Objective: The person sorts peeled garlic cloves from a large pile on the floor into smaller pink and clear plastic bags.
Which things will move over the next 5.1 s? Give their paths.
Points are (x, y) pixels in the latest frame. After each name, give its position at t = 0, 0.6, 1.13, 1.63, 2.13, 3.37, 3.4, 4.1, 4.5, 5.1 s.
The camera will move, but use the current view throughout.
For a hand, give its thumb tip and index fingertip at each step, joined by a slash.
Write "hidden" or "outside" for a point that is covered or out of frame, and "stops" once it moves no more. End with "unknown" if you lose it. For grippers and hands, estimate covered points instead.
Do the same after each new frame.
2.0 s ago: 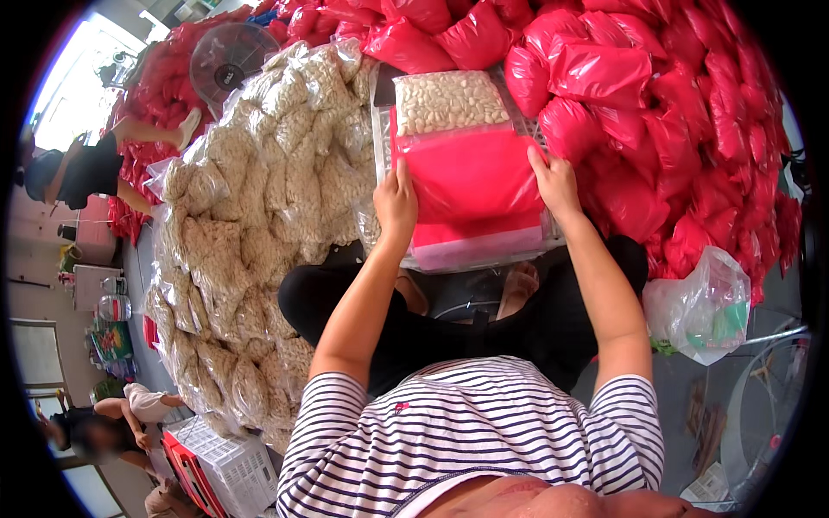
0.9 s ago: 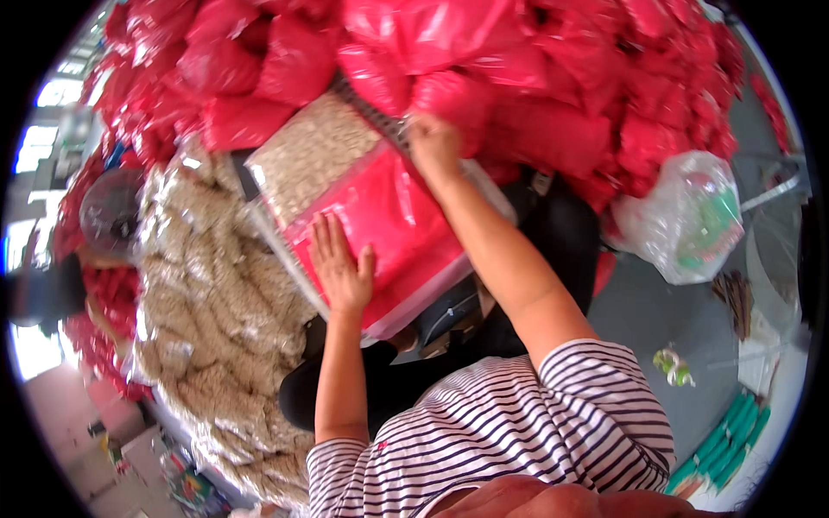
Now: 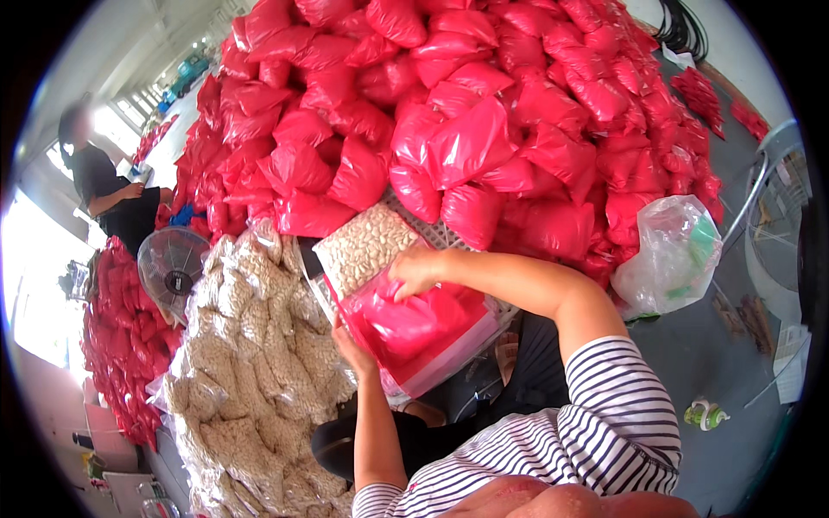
large translucent plastic bag with green print: (670, 256) (670, 256) (670, 256) (670, 256) (673, 247) (686, 271) (688, 270) (679, 262) (690, 247) (690, 247)
left hand: (336, 328)/(339, 311) (331, 321)/(333, 321) (513, 356)/(514, 344) (478, 307)/(480, 300) (481, 295)/(482, 295) (476, 297)/(476, 295) (478, 297)/(478, 295) (477, 300)/(478, 299) (497, 292)/(498, 288) (485, 303)/(487, 299)
right hand: (399, 303)/(400, 285) outside (579, 361)/(567, 347) (709, 209)/(720, 205) (674, 225)/(684, 206) (746, 301)/(748, 299) (747, 301)/(749, 300) (737, 295)/(738, 299) (648, 288)/(682, 265) (673, 287)/(675, 266)

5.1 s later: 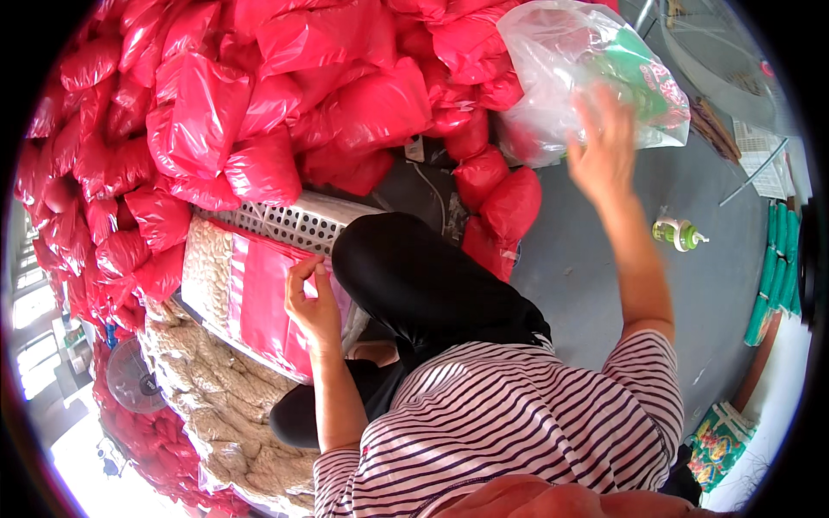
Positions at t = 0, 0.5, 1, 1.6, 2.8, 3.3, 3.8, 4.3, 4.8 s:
small filled pink package: (481, 177) (481, 172) (518, 200) (514, 199) outside hidden hidden hidden hidden
plump filled pink package: (512, 203) (512, 203) (549, 234) (557, 243) (637, 5) hidden hidden hidden hidden
flat filled pink package: (488, 249) (488, 249) (488, 249) (488, 249) (488, 249) (488, 249) (485, 256) (450, 155) (442, 162)
left hand: (318, 267)/(318, 261) (389, 272)/(365, 256) (387, 277)/(365, 259) (379, 271)/(359, 256) (370, 296)/(348, 284) (378, 299)/(356, 283) (377, 295)/(356, 279) (387, 283)/(365, 267) (386, 267)/(368, 255)
right hand: (582, 127)/(574, 98) (478, 201)/(461, 167) (529, 253)/(527, 217) (520, 194)/(536, 196) unknown

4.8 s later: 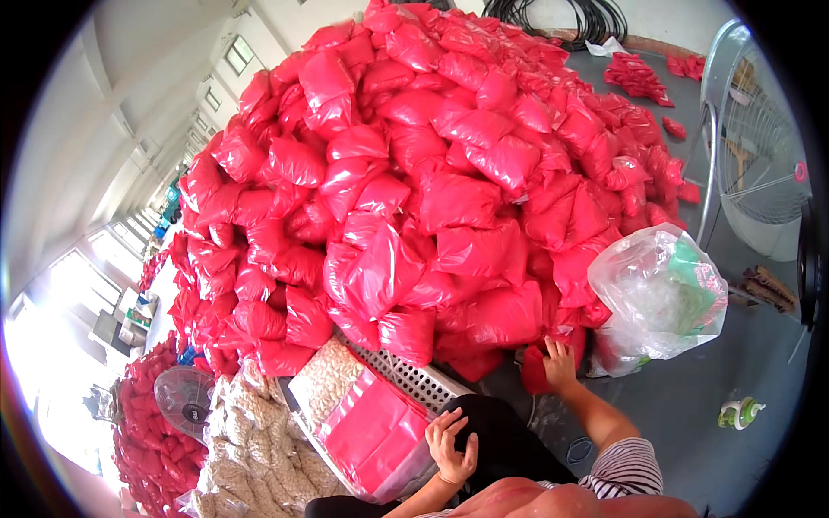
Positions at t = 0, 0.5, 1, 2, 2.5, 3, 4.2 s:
left hand: (474, 432)/(465, 420) (475, 433)/(468, 420) (479, 424)/(471, 411) (464, 469)/(467, 446) (433, 497)/(434, 482) (324, 426)/(319, 417) (348, 445)/(337, 435)
right hand: (547, 362)/(546, 352) (539, 413)/(541, 412) (522, 389)/(516, 390) (446, 459)/(441, 455) (458, 488)/(448, 477) (142, 323)/(136, 310) (230, 395)/(228, 394)

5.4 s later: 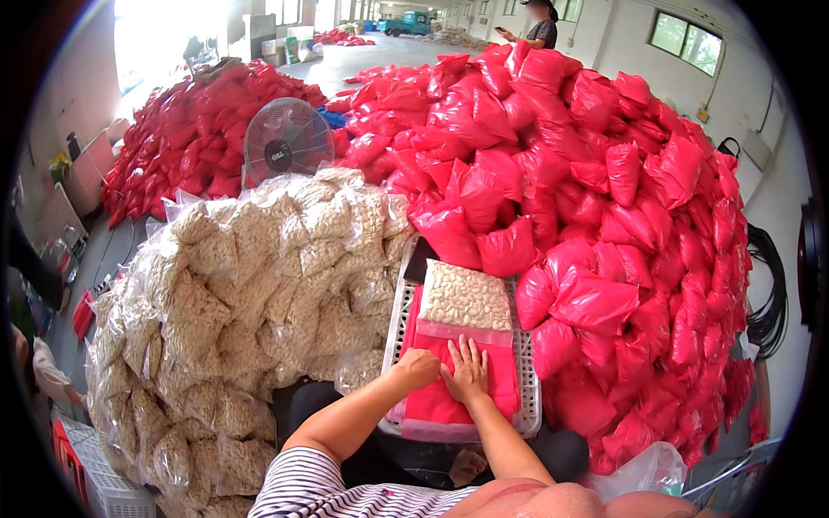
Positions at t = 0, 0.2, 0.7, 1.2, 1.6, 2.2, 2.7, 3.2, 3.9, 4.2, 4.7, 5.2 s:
clear bag of garlic cloves: (359, 370) (359, 370) (359, 370) (359, 370) (359, 370) (359, 370) (359, 370) (359, 370) (359, 370) (355, 379) (286, 390) (461, 413)
left hand: (437, 378)/(429, 373) (439, 382)/(432, 374) (262, 401)/(338, 422) (228, 461)/(303, 512) (236, 475)/(315, 509) (280, 481)/outside outside (271, 448)/(272, 448) (359, 388)/(348, 386) (353, 392)/(349, 394) (297, 373)/(290, 374) (418, 354)/(415, 356)

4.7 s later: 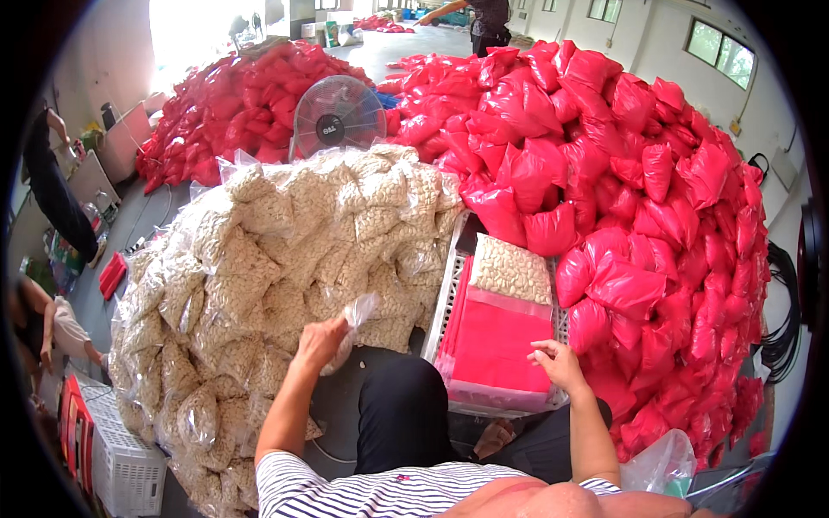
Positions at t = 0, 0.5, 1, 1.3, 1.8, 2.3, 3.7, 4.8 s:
clear bag of garlic cloves: (343, 339) (532, 351) (520, 345) (489, 338) (554, 346) (540, 351) (574, 357) (528, 359)
pink plastic mailer bag: (501, 344) (501, 344) (501, 344) (501, 344) (501, 344) (501, 344) (501, 317) (518, 315)
left hand: (349, 329)/(340, 331) (487, 301)/(483, 303) (525, 321)/(516, 321) (506, 307)/(497, 312) (540, 304)/(542, 316) (505, 381)/(509, 365) (505, 348)/(505, 339) (521, 333)/(523, 327)
right hand: (534, 353)/(531, 345) (544, 335)/(522, 327) (462, 129)/(445, 86) (481, 153)/(480, 127) (576, 329)/(577, 312) (508, 348)/(535, 317) (573, 364)/(569, 345) (505, 381)/(507, 358)

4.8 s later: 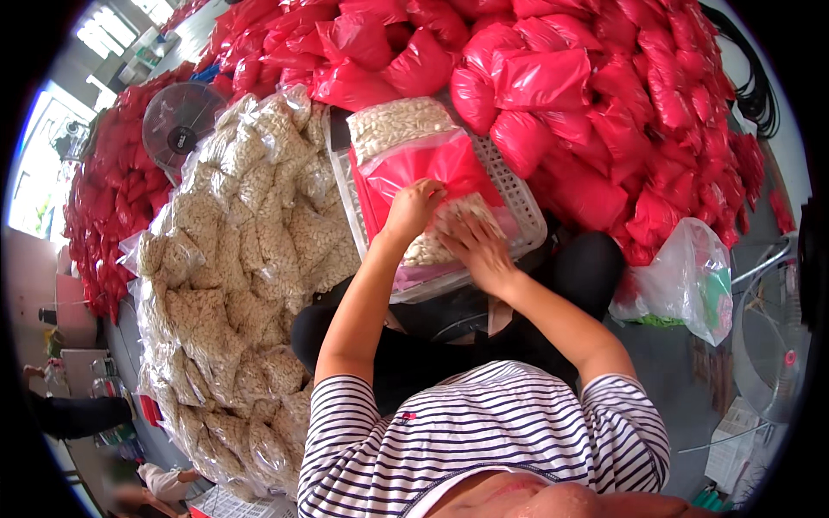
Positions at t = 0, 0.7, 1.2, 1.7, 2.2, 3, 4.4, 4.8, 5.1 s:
clear bag of garlic cloves: (448, 231) (423, 204) (424, 192) hidden hidden hidden hidden hidden hidden
pink plastic mailer bag: (425, 179) (422, 173) (404, 166) (407, 150) (395, 259) (362, 315) (435, 261) (412, 195) (412, 199)
left hand: (442, 193)/(441, 185) (403, 213)/(382, 201) (383, 194)/(373, 187) (364, 170)/(352, 163) (418, 268)/(411, 272) (384, 284)/(411, 284) (401, 261)/(405, 255) (354, 177)/(360, 196) (374, 195)/(374, 215)
right hand: (457, 251)/(444, 228) (464, 176)/(469, 160) (462, 149)/(460, 147) (502, 125)/(497, 111) (526, 232)/(523, 220) (417, 293)/(413, 290) (513, 218)/(512, 225) (458, 133)/(476, 149) (460, 161)/(474, 172)

